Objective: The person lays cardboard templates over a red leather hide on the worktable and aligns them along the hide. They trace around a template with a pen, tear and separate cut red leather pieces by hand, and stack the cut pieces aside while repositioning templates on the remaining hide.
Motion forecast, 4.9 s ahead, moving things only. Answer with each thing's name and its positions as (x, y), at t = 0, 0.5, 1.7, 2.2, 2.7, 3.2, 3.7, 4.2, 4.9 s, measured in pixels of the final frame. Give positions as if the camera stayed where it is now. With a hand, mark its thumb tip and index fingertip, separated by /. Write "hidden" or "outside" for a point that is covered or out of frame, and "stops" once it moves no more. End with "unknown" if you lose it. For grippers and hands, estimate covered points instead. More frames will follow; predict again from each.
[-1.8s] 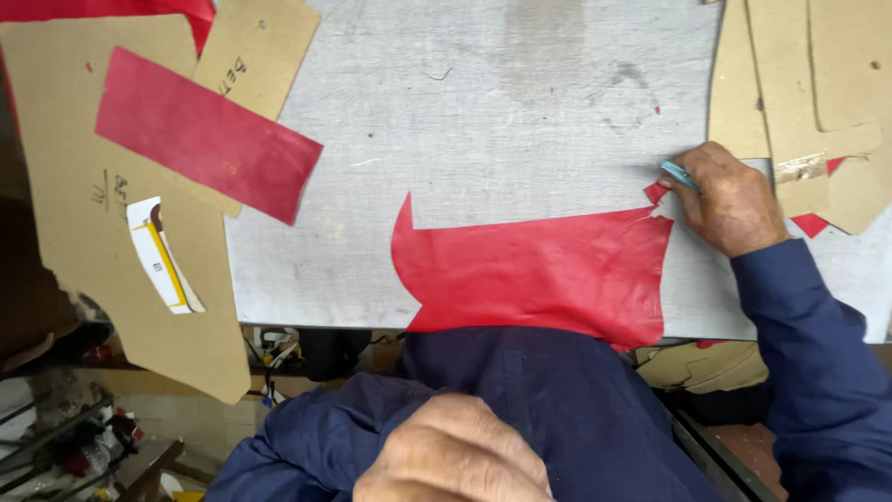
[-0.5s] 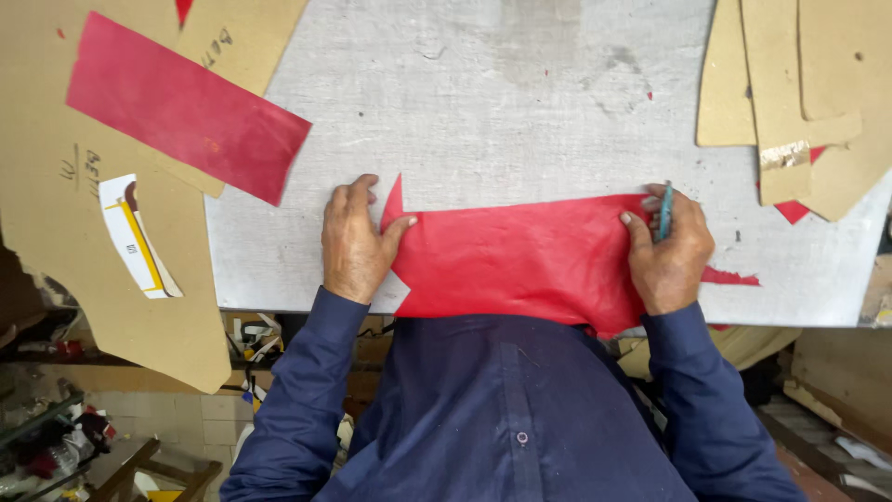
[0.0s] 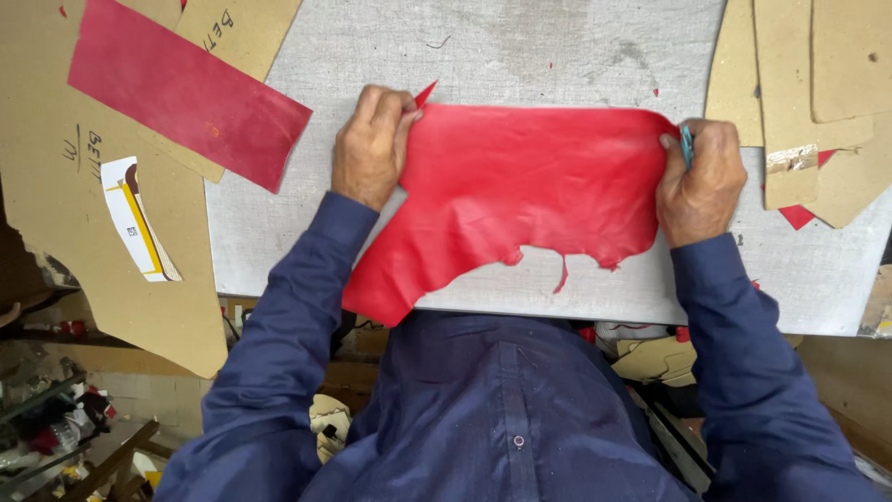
irregular red leather hide: (523, 188) (503, 156) (491, 199) stops
light blue utility knife: (687, 145) (696, 126) stops
wide rectangular cardboard template marked BETIT: (230, 35) (230, 35) (295, 71) (544, 158) (546, 139) (537, 127) (544, 130) (543, 125) (539, 124)
dull red leather rectangle: (190, 95) (190, 95) (266, 116) (275, 93) (208, 102) stops
left hand: (415, 116)/(409, 113) (395, 242)/(369, 224) (240, 86)/(232, 69) (225, 58)/(200, 13) (423, 186)/(426, 166) stops
right hand: (673, 141)/(683, 142) (565, 174)/(637, 97) (511, 191)/(545, 128) (656, 166)/(651, 151) (645, 155)/(663, 135) (609, 186)/(643, 140) (626, 189)/(646, 159) (624, 186)/(641, 161) (623, 182)/(648, 157)

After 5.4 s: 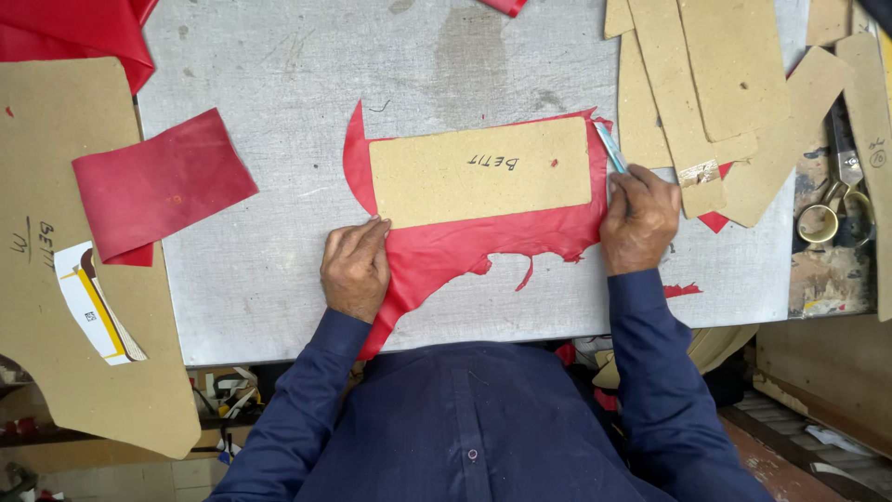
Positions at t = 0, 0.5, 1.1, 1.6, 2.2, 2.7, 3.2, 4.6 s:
light blue utility knife: (613, 152) (637, 182) (589, 213) (591, 214) (614, 157) (383, 171) (375, 124) hidden
left hand: (380, 235)/(385, 222) (383, 233)/(386, 220) (381, 239)/(387, 222) (382, 239)/(387, 223) (473, 257)/(450, 214) (519, 292)/(479, 204) (518, 298)/(479, 204) (408, 168)/(462, 154)
right hand: (617, 188)/(622, 170) (612, 192)/(626, 169) (568, 207)/(578, 183) (572, 206)/(579, 185) (600, 147)/(591, 133) (410, 204)/(381, 208) (410, 198)/(391, 193) (582, 225)/(555, 203)

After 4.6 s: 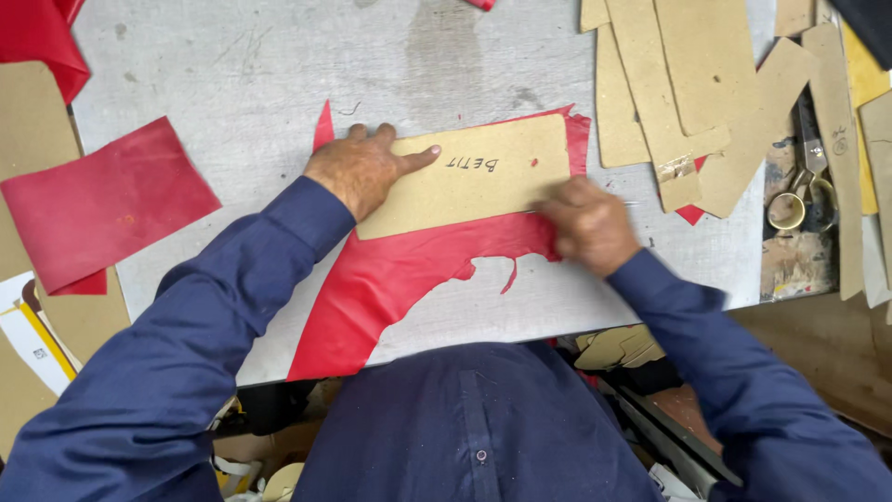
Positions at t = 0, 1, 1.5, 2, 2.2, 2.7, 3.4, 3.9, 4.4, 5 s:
light blue utility knife: hidden (564, 177) (620, 171) (504, 126) (639, 106) (519, 115) (666, 85) stops
glossy red leather rectangle: hidden hidden hidden hidden hidden hidden (463, 172) (570, 69) (517, 204) (505, 200)
left hand: (383, 171)/(438, 154) (495, 210)/(531, 126) (432, 227)/(421, 179) (412, 230)/(391, 184) (413, 232)/(394, 182) (416, 241)/(394, 178) (427, 287)/(399, 195) (426, 268)/(377, 179) (193, 190)/(183, 186) (189, 188)/(159, 168)
right hand: (564, 223)/(536, 202) (567, 173)/(567, 152) (613, 178)/(603, 161) (490, 138)/(469, 130) (600, 108)/(589, 104) (496, 122)/(484, 116) (502, 146)/(500, 110) (574, 27)/(579, 21) (543, 176)/(533, 182) (557, 183)/(526, 192)

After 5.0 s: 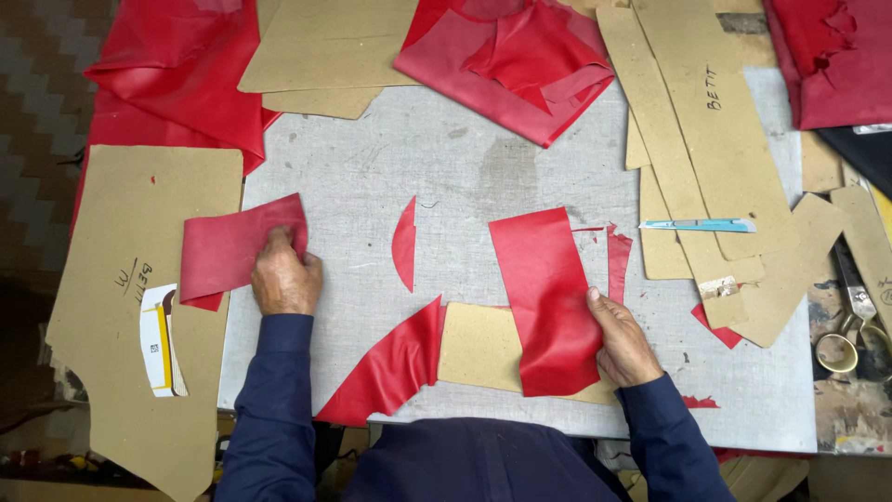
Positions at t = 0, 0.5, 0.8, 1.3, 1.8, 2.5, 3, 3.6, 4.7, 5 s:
irregular red leather hide: (401, 363) (401, 363) (401, 363) (401, 363) (451, 334) (463, 335) (528, 276) (456, 320) (487, 315) (487, 313)
wide rectangular cardboard template marked BETIT: (502, 350) (502, 350) (502, 350) (539, 340) (194, 208) (215, 272) stops
dull red leather rectangle: (244, 247) (530, 278) (592, 246) (537, 65) (599, 137) stops
glossy red leather rectangle: (546, 300) (568, 298) (552, 302) (542, 30) hidden hidden hidden hidden hidden hidden
left hand: (299, 249)/(285, 231) (534, 360)/(540, 345) (485, 352)/(482, 312) (498, 367)/(498, 307) (194, 290)/(177, 279) (355, 380)/(342, 376) (462, 396)/(474, 351) (357, 241)/(346, 211) (359, 220)/(372, 211) (379, 229)/(375, 211)
right hand: (594, 292)/(567, 297) (592, 298)/(559, 292) (612, 244)/(617, 222) (553, 132)/(532, 73) (578, 302)/(585, 276) (581, 315)/(596, 317) (491, 372)/(505, 316) (591, 415)/(577, 328) (642, 339)/(642, 325) (652, 328)/(666, 315)

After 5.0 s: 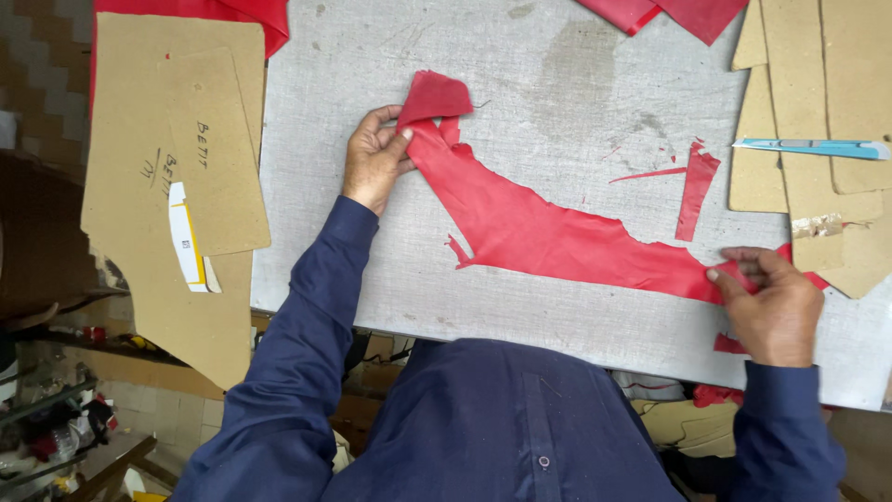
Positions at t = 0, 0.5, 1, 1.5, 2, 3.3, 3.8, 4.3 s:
narrow cardboard template: (860, 261) (860, 261) (860, 261) (860, 261) outside (572, 272) (586, 272) (589, 267)
left hand: (411, 130)/(407, 108) (454, 253)/(410, 240) (661, 408)/(707, 446) (760, 465)/outside (827, 468)/outside (491, 286)/(471, 226) (504, 291)/(504, 271) (503, 289)/(505, 276)
right hand: (717, 266)/(737, 253) (468, 341)/(491, 242) (527, 326)/(569, 242) (577, 315)/(612, 240) (867, 244)/outside (656, 307)/(630, 284) (625, 316)/(658, 282) (643, 308)/(668, 287)

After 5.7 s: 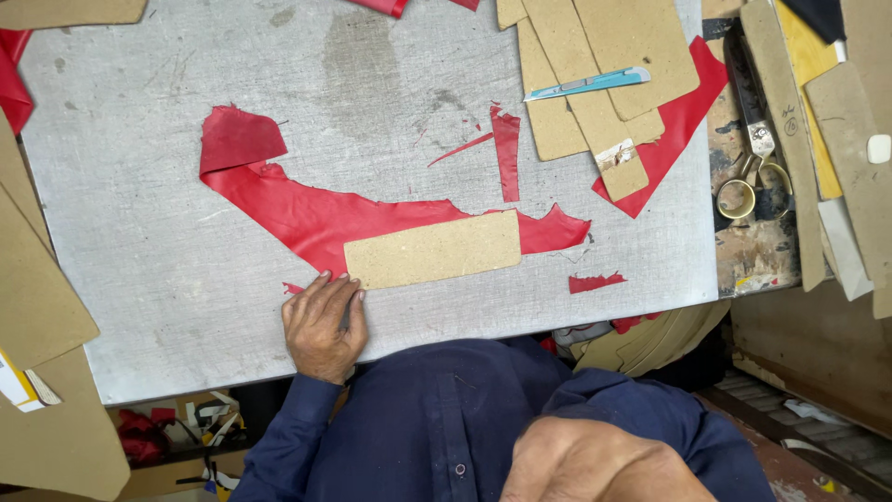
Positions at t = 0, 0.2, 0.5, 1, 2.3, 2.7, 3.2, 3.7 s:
light blue utility knife: (588, 84) (588, 84) (588, 84) (588, 84) (586, 81) (579, 77) (414, 230) (602, 206)
left hand: (357, 291)/(354, 281) (359, 294)/(357, 285) (357, 293)/(354, 281) (347, 301)/(355, 283) (401, 300)/(405, 280) (383, 301)/(404, 272) (383, 302)/(396, 283) (381, 298)/(401, 276)
right hand: outside outside outside/(563, 491) (510, 273)/(511, 253) (567, 114)/(560, 83) (569, 110)/(554, 94) (368, 248)/(346, 235) (566, 211)/(548, 200)

